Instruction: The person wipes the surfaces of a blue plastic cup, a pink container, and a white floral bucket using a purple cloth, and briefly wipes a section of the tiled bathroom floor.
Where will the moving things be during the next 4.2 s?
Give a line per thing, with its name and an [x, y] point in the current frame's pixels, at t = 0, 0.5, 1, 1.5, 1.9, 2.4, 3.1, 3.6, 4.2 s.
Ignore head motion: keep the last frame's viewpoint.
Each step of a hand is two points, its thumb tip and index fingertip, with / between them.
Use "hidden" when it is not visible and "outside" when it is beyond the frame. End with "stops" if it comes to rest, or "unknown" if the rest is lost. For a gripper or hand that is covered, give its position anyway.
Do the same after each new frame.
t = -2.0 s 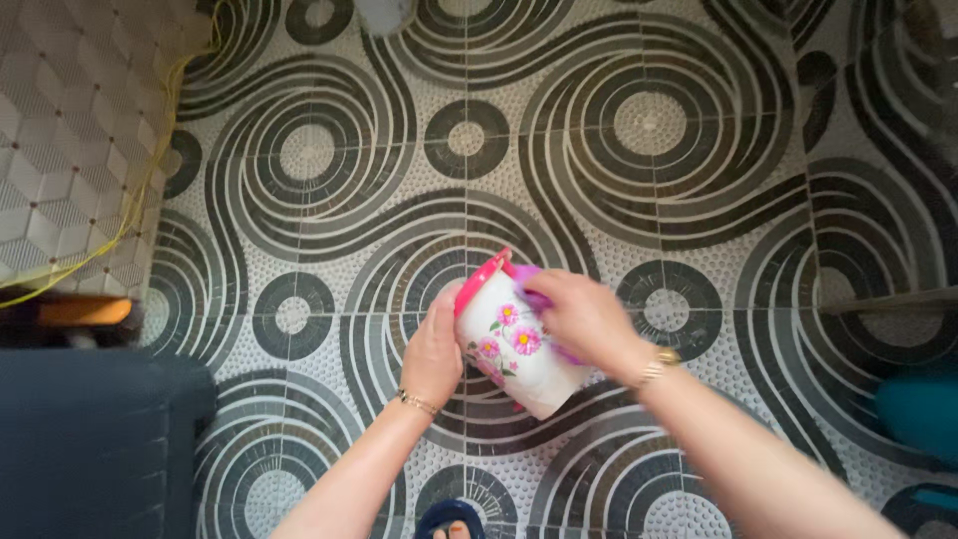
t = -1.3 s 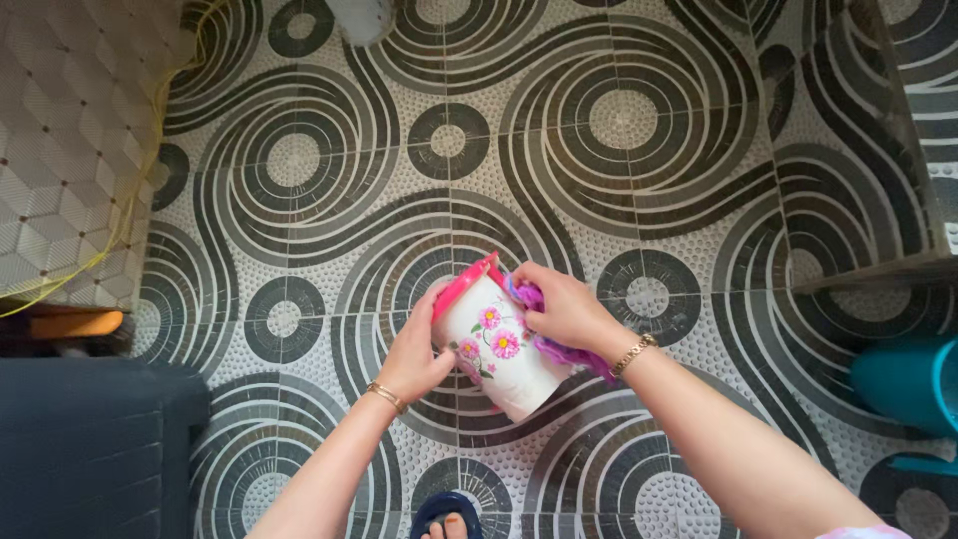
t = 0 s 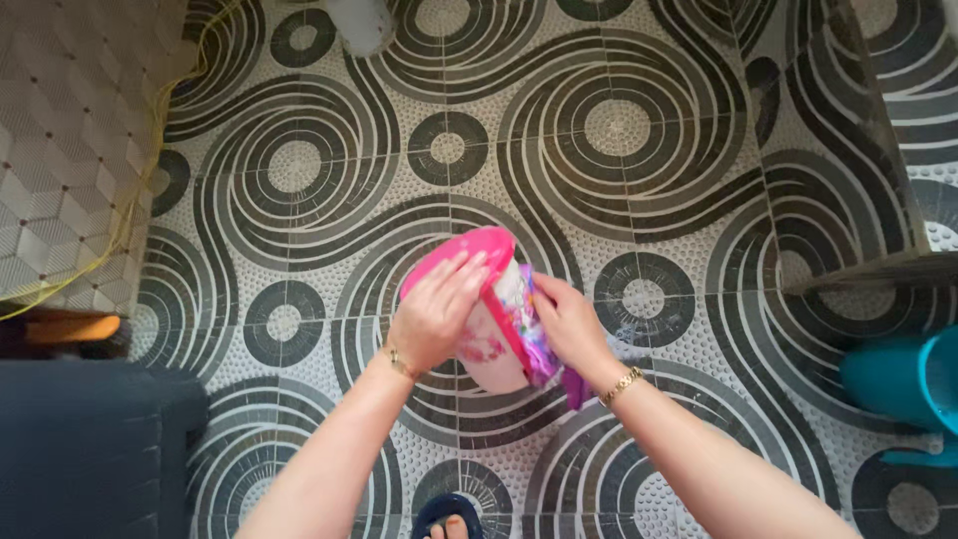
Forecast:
white floral pedal bin with pink lid: [482, 311] [471, 311] [466, 328] [480, 338] [482, 347] [485, 351] [506, 364] [493, 359] [475, 324]
purple cloth: [545, 344] [538, 350] [529, 339] [517, 286] [523, 297] [538, 324] [546, 318] [567, 363] [584, 352]
left hand: [469, 304]/[482, 267] [517, 320]/[509, 261] [434, 314]/[425, 301] [466, 349]/[452, 325] [491, 381]/[479, 352] [511, 394]/[504, 366] [562, 427]/[560, 400] [534, 390]/[521, 362] [464, 270]/[453, 272]
right hand: [536, 291]/[531, 276] [532, 297]/[523, 273] [537, 332]/[520, 313] [514, 308]/[500, 292] [529, 307]/[513, 291] [545, 312]/[520, 299] [548, 307]/[525, 299] [540, 318]/[513, 305] [563, 304]/[533, 287]

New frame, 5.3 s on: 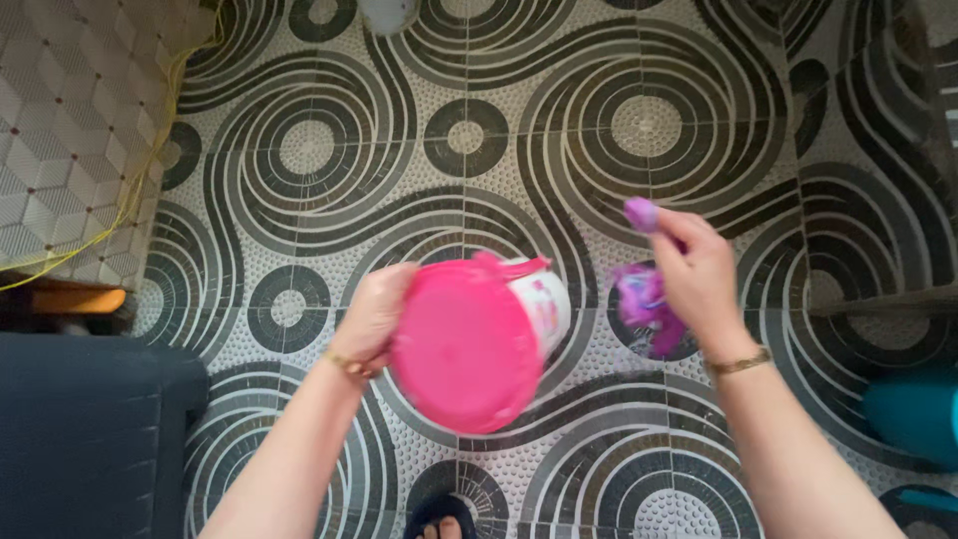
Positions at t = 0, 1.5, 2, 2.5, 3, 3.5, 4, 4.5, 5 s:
white floral pedal bin with pink lid: [482, 337] [495, 311] [500, 324] [496, 321] [500, 314] [506, 298] [498, 313] [507, 319] [501, 331]
purple cloth: [647, 292] [502, 276] [520, 287] [534, 284] [500, 311] [505, 315] [530, 266] [557, 284] [576, 336]
left hand: [413, 266]/[433, 280] [504, 335]/[504, 318] [516, 346]/[512, 332] [509, 337]/[507, 321] [466, 291]/[487, 299] [477, 307]/[477, 302] [503, 328]/[495, 320] [502, 333]/[496, 325] [486, 311]/[463, 321]
right hand: [651, 233]/[642, 211] [524, 311]/[502, 285] [532, 322]/[510, 301] [533, 308]/[515, 280] [509, 357]/[491, 333] [527, 318]/[500, 296] [542, 296]/[519, 267] [567, 279]/[548, 251] [538, 279]/[530, 270]

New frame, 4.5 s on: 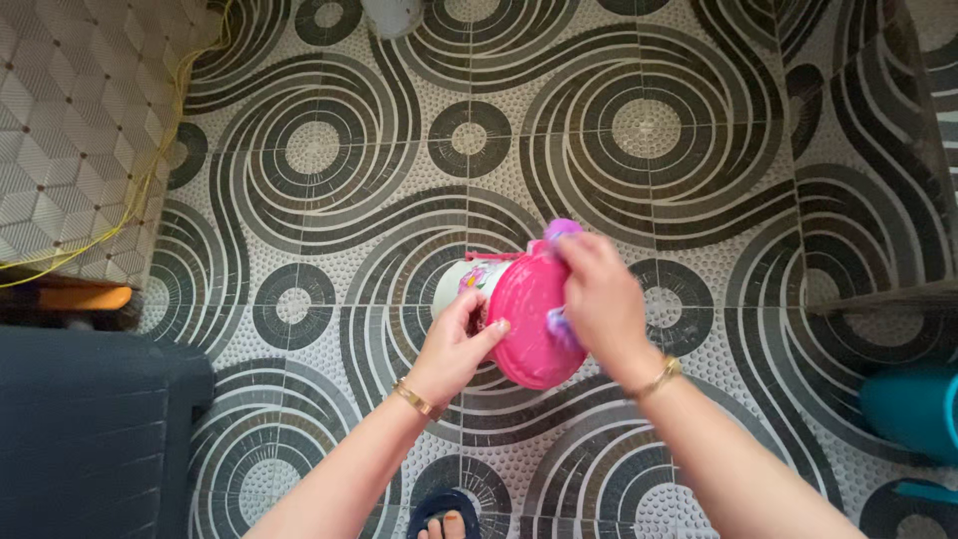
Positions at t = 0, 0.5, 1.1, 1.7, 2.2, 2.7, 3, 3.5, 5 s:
white floral pedal bin with pink lid: [512, 311] [505, 324] [512, 291] [511, 287] [516, 290] [472, 279] [498, 269] [507, 270] [517, 303]
purple cloth: [561, 277] [579, 328] [535, 258] [536, 276] [514, 304] [587, 349] [570, 263] [473, 302] [560, 331]
left hand: [506, 325]/[501, 317] [491, 303]/[468, 314] [471, 261]/[455, 283] [466, 253]/[466, 262] [466, 258]/[473, 268] [397, 264]/[423, 265] [442, 291]/[458, 299] [456, 233]/[455, 239] [461, 260]/[467, 269]
right hand: [571, 272]/[552, 244] [542, 273]/[534, 264] [534, 263]/[524, 245] [538, 290]/[521, 265] [531, 336]/[506, 307] [568, 277]/[563, 261] [609, 197]/[585, 170] [463, 311]/[469, 280] [573, 297]/[580, 265]

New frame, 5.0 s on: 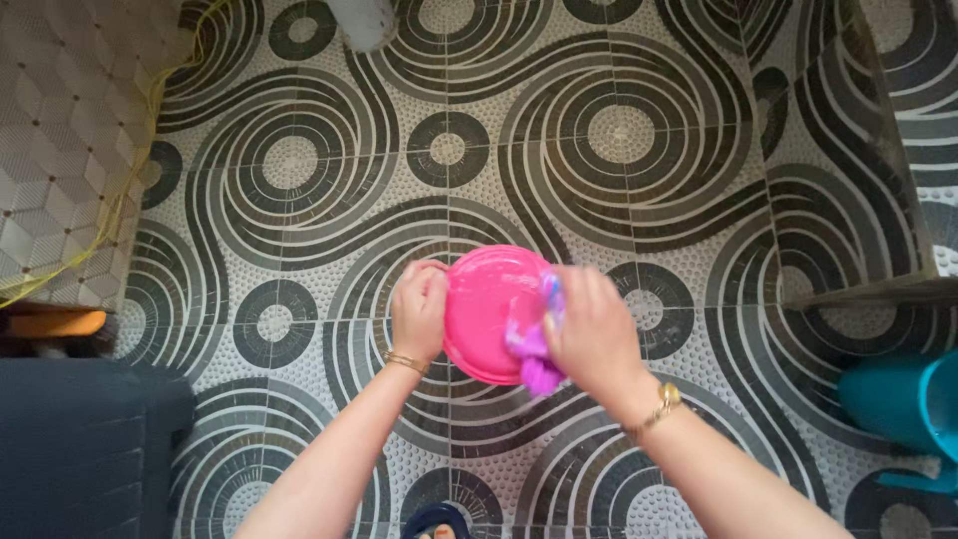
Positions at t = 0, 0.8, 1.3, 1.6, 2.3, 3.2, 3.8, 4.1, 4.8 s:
white floral pedal bin with pink lid: [497, 314] [490, 291] [497, 279] [490, 258] [476, 248] [480, 257] [463, 331] [445, 320] [457, 313]
purple cloth: [539, 341] [489, 280] [629, 266] [585, 256] [511, 236] [502, 227] [490, 270] [469, 320] [471, 287]
left hand: [438, 275]/[445, 283] [430, 279]/[437, 283] [514, 339]/[562, 253] [495, 251]/[481, 172] [481, 217]/[467, 170] [471, 268]/[474, 201] [466, 290]/[462, 263] [394, 263]/[398, 260] [450, 297]/[443, 298]
right hand: [550, 308]/[556, 275] [489, 260]/[486, 228] [646, 239]/[640, 239] [601, 238]/[593, 236] [509, 249]/[514, 217] [497, 224]/[484, 203] [487, 282]/[471, 267] [471, 334]/[470, 295] [486, 311]/[481, 283]

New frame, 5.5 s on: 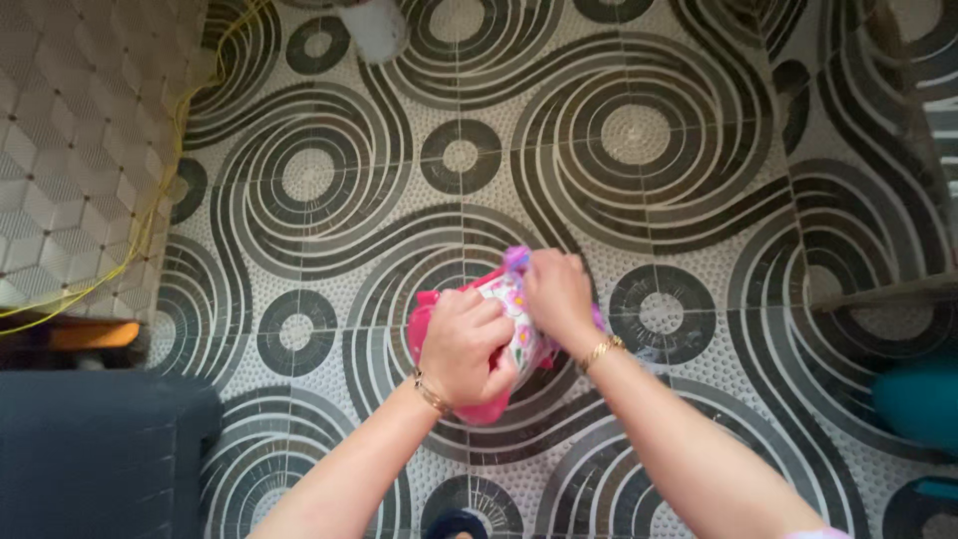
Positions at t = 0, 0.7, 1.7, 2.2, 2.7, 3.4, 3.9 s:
white floral pedal bin with pink lid: [486, 337] [484, 321] [497, 313] [498, 320] [506, 332] [485, 332] [477, 322]
purple cloth: [527, 273] [546, 322] [567, 304] [593, 301] [693, 284] [526, 302] [551, 319]
left hand: [506, 353]/[494, 341] [491, 310]/[480, 313] [448, 313]/[433, 276] [422, 322]/[425, 301] [432, 316]/[440, 293] [415, 323]/[422, 306] [408, 317]/[413, 302]
right hand: [527, 268]/[523, 261] [552, 306]/[560, 283] [564, 293]/[580, 279] [594, 254]/[569, 266] [695, 254]/[679, 257] [536, 301]/[528, 293] [539, 306]/[536, 292]

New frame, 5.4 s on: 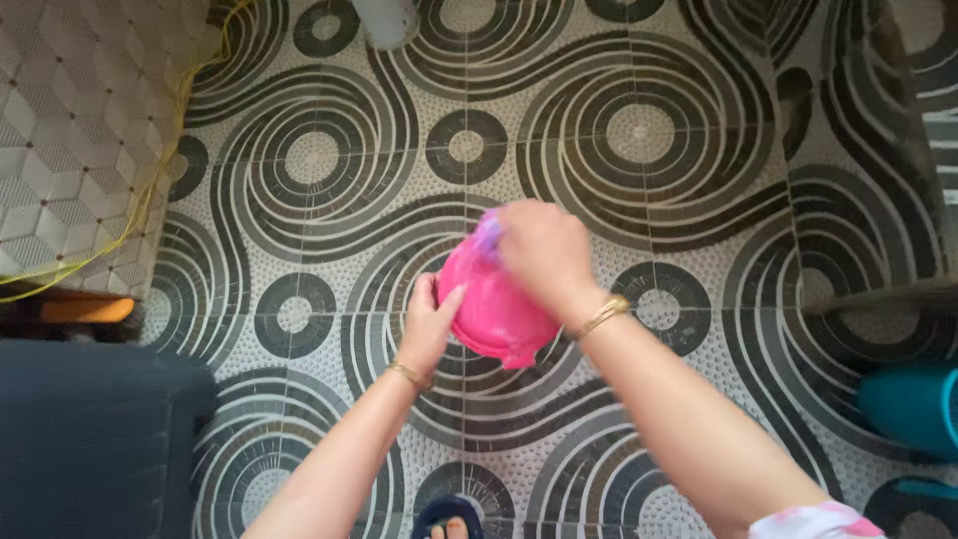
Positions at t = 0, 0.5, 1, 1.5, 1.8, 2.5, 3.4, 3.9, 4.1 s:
white floral pedal bin with pink lid: [497, 296] [464, 147] [459, 82] stops
purple cloth: [491, 235] [621, 271] [493, 265] [688, 246] [691, 116] [647, 189] [355, 284] [240, 250] [173, 292]
left hand: [462, 288]/[457, 279] [436, 162]/[439, 155] [490, 232]/[476, 206] [620, 252]/[617, 206] [644, 207]/[636, 164] [576, 251]/[569, 202] [413, 315]/[374, 267] [310, 249]/[281, 242] [241, 257]/[180, 261]
right hand: [512, 238]/[501, 230] [615, 252]/[620, 233] [484, 295]/[476, 269] [653, 275]/[693, 229] [679, 155]/[698, 123] [601, 231]/[645, 192] [495, 259]/[505, 221] [472, 275]/[479, 231] [440, 288]/[442, 241]

